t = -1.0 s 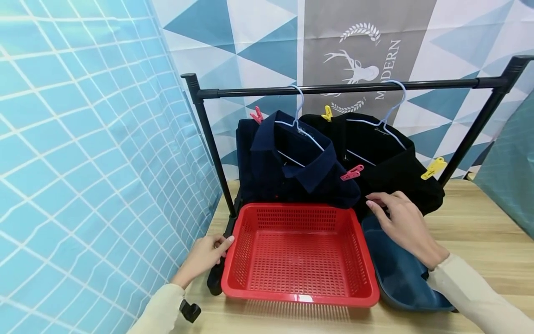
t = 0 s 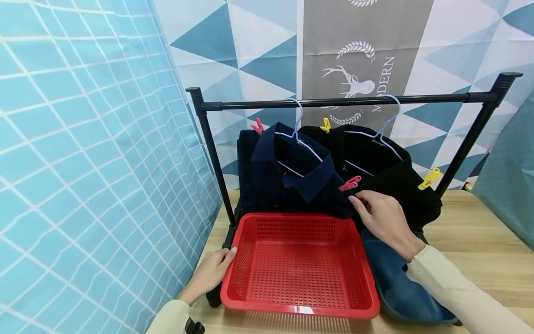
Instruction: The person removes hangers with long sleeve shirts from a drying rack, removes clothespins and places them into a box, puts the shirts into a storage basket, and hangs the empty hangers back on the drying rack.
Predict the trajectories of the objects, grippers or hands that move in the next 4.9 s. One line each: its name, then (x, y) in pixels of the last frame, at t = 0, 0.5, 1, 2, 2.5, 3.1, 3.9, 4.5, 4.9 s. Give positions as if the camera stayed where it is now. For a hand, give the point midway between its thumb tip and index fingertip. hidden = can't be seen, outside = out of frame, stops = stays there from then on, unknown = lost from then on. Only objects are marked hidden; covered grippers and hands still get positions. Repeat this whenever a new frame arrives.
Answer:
navy long sleeve shirt: (291, 178) (291, 178) (292, 177) (304, 178) (308, 184) (315, 181) (313, 212) (305, 234) (302, 240)
light blue wire hanger: (295, 136) (295, 137) (296, 137) (303, 131) (309, 140) (319, 130) (314, 175) (304, 212) (302, 223)
pink clothespin: (350, 184) (350, 184) (353, 181) (381, 170) (386, 176) (405, 170) (404, 206) (389, 232) (385, 244)
pink clothespin: (258, 126) (258, 126) (256, 129) (255, 132) (256, 145) (260, 138) (253, 188) (249, 228) (248, 240)
left hand: (228, 259) (230, 260) (229, 263) (228, 260) (227, 261) (228, 260) (226, 261) (222, 266) (218, 271)
right hand: (350, 202) (350, 201) (350, 194) (378, 181) (383, 188) (400, 186) (401, 224) (388, 247) (385, 260)

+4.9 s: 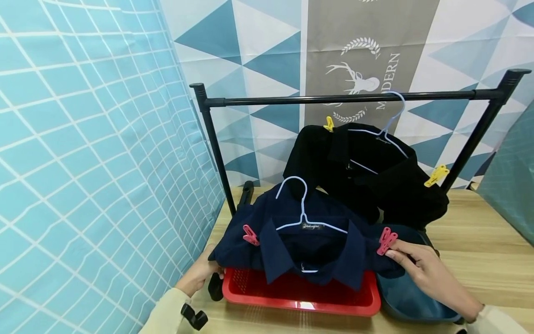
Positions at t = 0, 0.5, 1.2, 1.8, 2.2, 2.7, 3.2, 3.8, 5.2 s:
light blue wire hanger: (304, 220) (301, 234) stops
pink clothespin: (386, 241) (378, 255) (377, 259) (376, 255) (376, 256) (376, 257) (377, 259) (380, 256) (390, 247)
pink clothespin: (250, 236) (251, 248) stops
right hand: (386, 257) (377, 269) (374, 273) (374, 271) (375, 261) (376, 255) (378, 257) (384, 253) (393, 244)

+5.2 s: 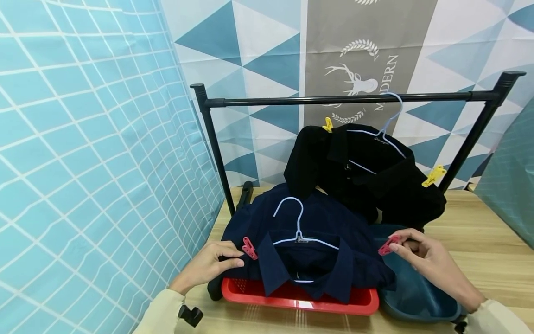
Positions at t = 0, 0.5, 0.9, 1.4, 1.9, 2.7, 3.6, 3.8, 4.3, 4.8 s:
pink clothespin: (388, 247) (397, 247) (401, 251) (405, 255) (408, 259) (408, 266) hidden hidden (406, 275) (406, 275)
right hand: (391, 244) (398, 244) (401, 248) (404, 254) (401, 261) (402, 271) (394, 266) (389, 262) (377, 252) (365, 250)

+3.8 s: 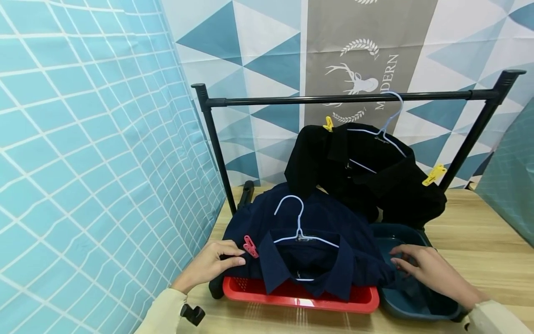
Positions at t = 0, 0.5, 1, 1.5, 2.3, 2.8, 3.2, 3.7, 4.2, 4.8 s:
light blue wire hanger: (300, 233) (300, 232) (300, 232) (300, 232) (300, 232) (301, 215) (301, 217) (301, 233) stops
right hand: (390, 261) (378, 251) (365, 249) (350, 245) (301, 247) (269, 245) (255, 244) (243, 252) (237, 256) (240, 257)

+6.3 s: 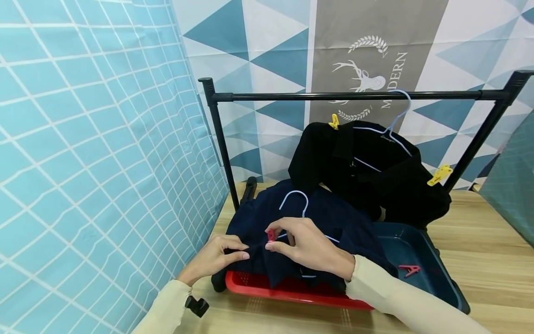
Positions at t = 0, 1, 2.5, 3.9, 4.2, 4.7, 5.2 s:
light blue wire hanger: (305, 213) (303, 224) (304, 230) stops
pink clothespin: (271, 237) (306, 232) (345, 220) (381, 226) (387, 231) (400, 237) (407, 248)
right hand: (261, 241) (298, 234) (341, 220) (381, 224) (387, 228) (398, 235) (403, 247)

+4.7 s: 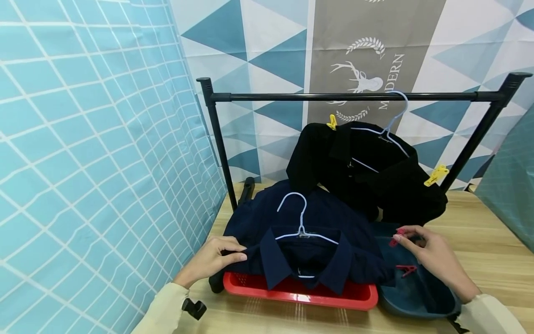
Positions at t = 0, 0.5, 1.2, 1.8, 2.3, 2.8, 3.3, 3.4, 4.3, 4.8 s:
navy long sleeve shirt: (304, 239) (304, 239) (304, 240) (304, 240) (304, 240) (304, 240) (305, 240) (304, 239) (303, 230) (305, 227)
light blue wire hanger: (302, 230) (303, 230) (302, 231) (303, 230) (303, 231) (302, 231) (302, 229) (302, 228) (286, 220) (277, 217)
pink clothespin: (397, 238) (404, 248) (410, 255) (408, 259) (404, 262) hidden hidden hidden hidden hidden
left hand: (241, 259) (242, 258) (242, 258) (242, 258) (241, 259) (241, 258) (240, 257) (239, 258) (249, 240) (257, 231)
right hand: (396, 235) (400, 247) (405, 257) (410, 262) (409, 261) (385, 252) (377, 267) (376, 267) (370, 248) (363, 241)

